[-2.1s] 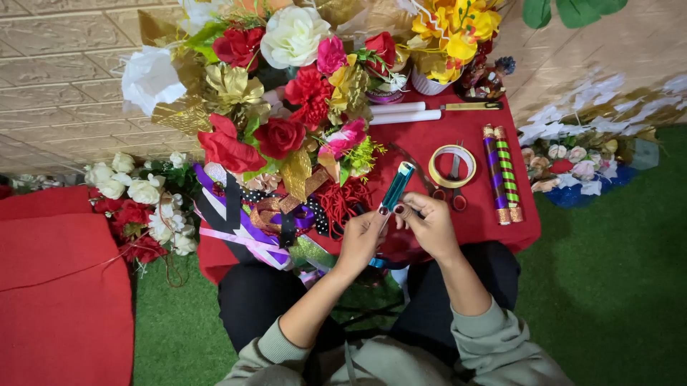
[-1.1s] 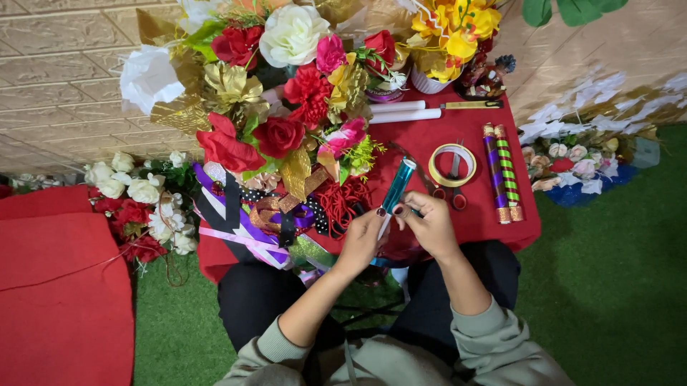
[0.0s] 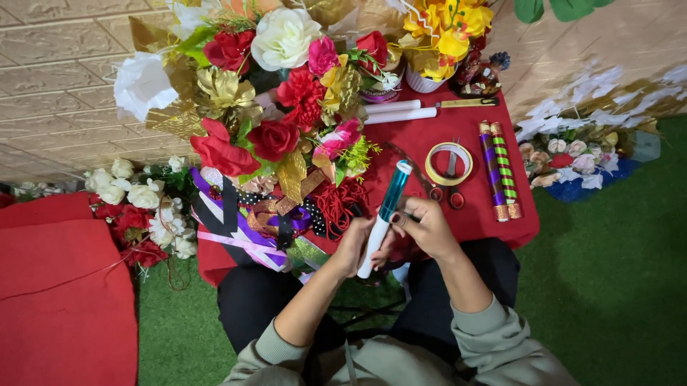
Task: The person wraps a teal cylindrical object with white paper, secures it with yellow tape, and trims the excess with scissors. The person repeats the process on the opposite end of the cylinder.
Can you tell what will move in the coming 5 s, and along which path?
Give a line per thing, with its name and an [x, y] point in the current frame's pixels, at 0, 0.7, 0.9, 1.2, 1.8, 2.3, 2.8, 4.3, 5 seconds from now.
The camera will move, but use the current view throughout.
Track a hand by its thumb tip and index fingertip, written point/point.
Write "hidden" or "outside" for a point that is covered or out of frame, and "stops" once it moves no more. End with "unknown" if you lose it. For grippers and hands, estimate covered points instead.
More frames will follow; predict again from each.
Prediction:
white tube wrapped in shiny teal: [385, 217] [391, 196] [386, 203] [386, 205] [382, 212] [391, 193] [385, 193] [393, 194] [383, 207]
shiny teal ribbon: [406, 216] [407, 210] [405, 212] [406, 213] [401, 213] [406, 209] [403, 209] [401, 238] [386, 266]

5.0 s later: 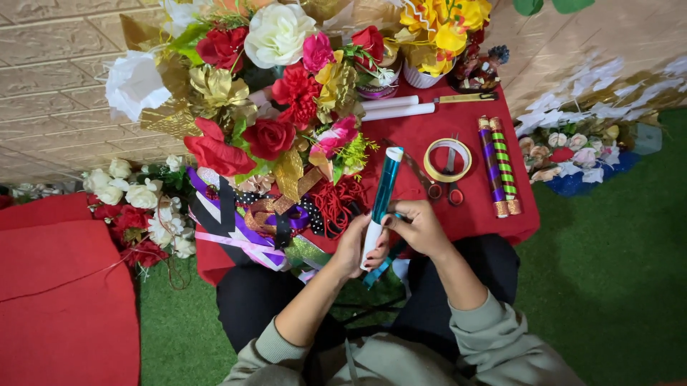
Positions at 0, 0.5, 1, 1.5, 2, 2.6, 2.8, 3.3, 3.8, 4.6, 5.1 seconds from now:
white tube wrapped in shiny teal: [381, 206] [382, 192] [380, 204] [380, 183] [394, 187] [385, 190] [389, 179] [387, 188] [393, 175] [385, 180] [378, 176]
shiny teal ribbon: [384, 265] [388, 249] [390, 246] [384, 253] [388, 248] [390, 237] [387, 231] [391, 231] [390, 228] [392, 244] [385, 234]
left hand: [369, 209]/[379, 244] [370, 206]/[383, 226] [368, 209]/[380, 241] [366, 202]/[380, 231] [386, 214]/[391, 230] [371, 209]/[380, 235] [377, 210]/[382, 221] [370, 207]/[382, 235] [384, 211]/[386, 226] [384, 212]/[383, 236] [362, 205]/[375, 225]
right hand: [376, 215]/[378, 225] [373, 208]/[379, 218] [369, 211]/[383, 225] [378, 204]/[378, 213] [374, 204]/[387, 222] [371, 210]/[372, 220] [377, 202]/[377, 209] [373, 210]/[374, 224] [379, 199]/[383, 211] [375, 207]/[376, 210] [372, 205]/[371, 199]

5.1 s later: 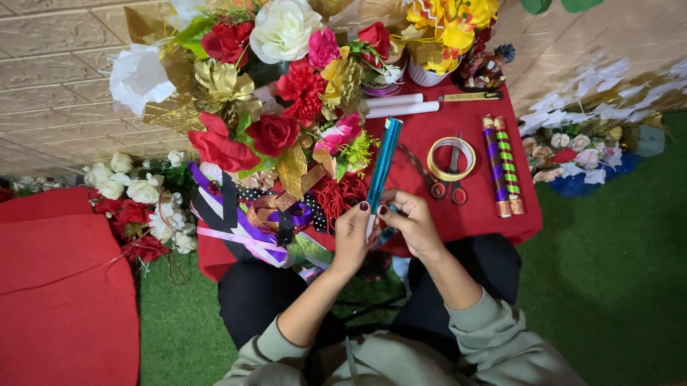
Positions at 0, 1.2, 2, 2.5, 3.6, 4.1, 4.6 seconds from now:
white tube wrapped in shiny teal: [381, 174] [380, 167] [395, 164] [390, 173] [404, 168] [390, 171] [397, 160]
shiny teal ribbon: [388, 232] [391, 239] [392, 234] [395, 214] [398, 227] [389, 210] [397, 202]
left hand: [365, 202]/[378, 223] [361, 207]/[374, 227] [377, 205]/[381, 221] [370, 200]/[380, 230] [373, 202]/[382, 223] [372, 202]/[375, 230] [388, 210]/[382, 220]
right hand: [375, 203]/[374, 197] [376, 205]/[371, 197] [378, 196]/[376, 195] [370, 208]/[366, 202] [378, 198]/[375, 203] [376, 203]/[370, 204] [388, 195]/[381, 198]

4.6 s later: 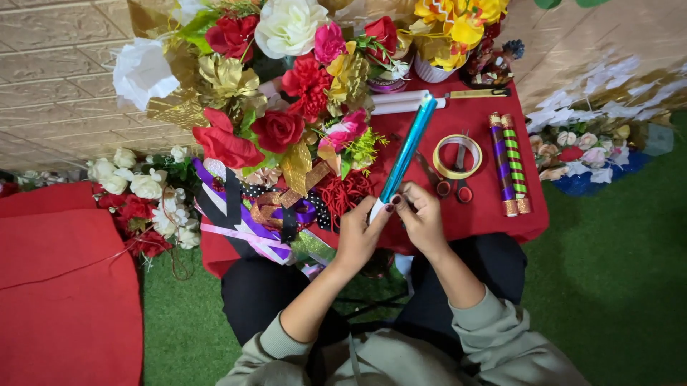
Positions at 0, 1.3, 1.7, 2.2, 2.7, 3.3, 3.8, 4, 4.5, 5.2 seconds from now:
white tube wrapped in shiny teal: [403, 157] [403, 162] [395, 157] [406, 161] [395, 155] [392, 157] [395, 146] [399, 149] [391, 148] [387, 148]
left hand: [392, 208]/[386, 217] [384, 207]/[393, 228] [376, 204]/[389, 216] [372, 203]/[385, 217] [371, 203]/[386, 220] [386, 207]/[381, 211] [384, 207]/[384, 227] [384, 206]/[389, 230] [380, 205]/[394, 229] [375, 203]/[387, 223]
right hand: [393, 193]/[386, 195] [391, 204]/[385, 205] [385, 200]/[381, 206] [384, 202]/[380, 204] [384, 203]/[378, 208] [385, 203]/[382, 209] [390, 196]/[389, 199] [392, 197]/[391, 203] [391, 201]/[385, 208] [397, 193]/[394, 199]

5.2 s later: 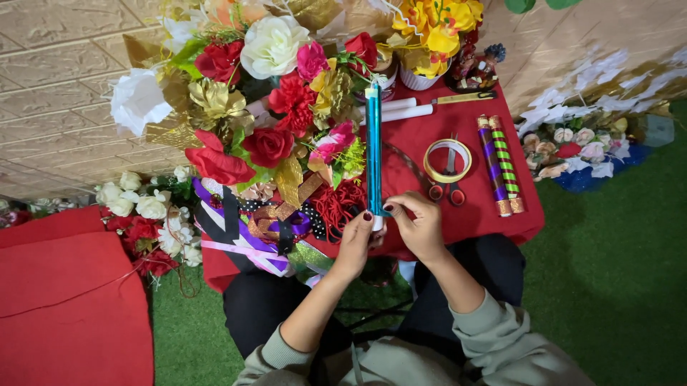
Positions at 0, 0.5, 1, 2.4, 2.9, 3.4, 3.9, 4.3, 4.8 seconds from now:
white tube wrapped in shiny teal: [375, 157] [370, 159] [376, 159] [389, 157] [386, 158] [388, 158] [391, 161] [391, 165] [398, 160]
left hand: [368, 211]/[380, 230] [367, 214]/[386, 231] [366, 209]/[382, 232] [374, 210]/[374, 233] [370, 210]/[373, 233] [372, 210]/[374, 229] [371, 212]/[378, 233] [368, 210]/[383, 240] [388, 220]/[381, 206]
right hand: [387, 200]/[384, 205] [384, 202]/[383, 213] [379, 205]/[381, 214] [384, 207]/[387, 213] [381, 210]/[386, 215] [382, 208]/[388, 213] [383, 207]/[387, 213] [377, 214]/[386, 217] [379, 208]/[385, 207]

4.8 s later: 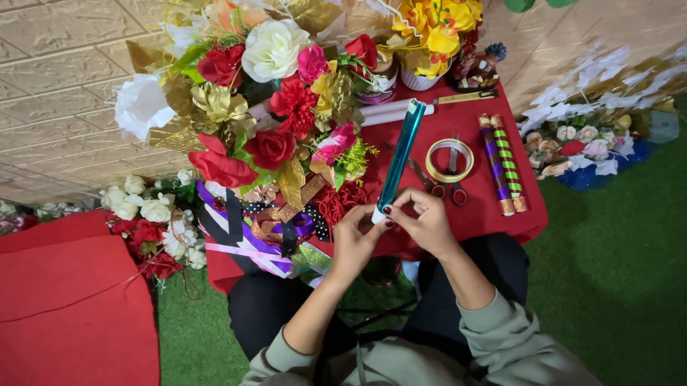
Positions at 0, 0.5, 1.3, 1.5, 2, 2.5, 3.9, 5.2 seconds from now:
white tube wrapped in shiny teal: [398, 161] [392, 159] [384, 155] [386, 158] [389, 158] [390, 159] [379, 162] [370, 147]
left hand: [390, 221]/[382, 207] [385, 215]/[388, 210] [373, 215]/[374, 194] [374, 215]/[376, 193] [374, 213]/[375, 191] [378, 215]/[379, 192] [390, 216]/[393, 196] [367, 209]/[374, 193]
right hand: [380, 208]/[386, 208] [380, 207]/[389, 210] [382, 213]/[383, 210] [386, 212]/[389, 206] [384, 210]/[387, 205] [383, 208]/[387, 208] [379, 214]/[385, 216] [447, 177]/[447, 164]

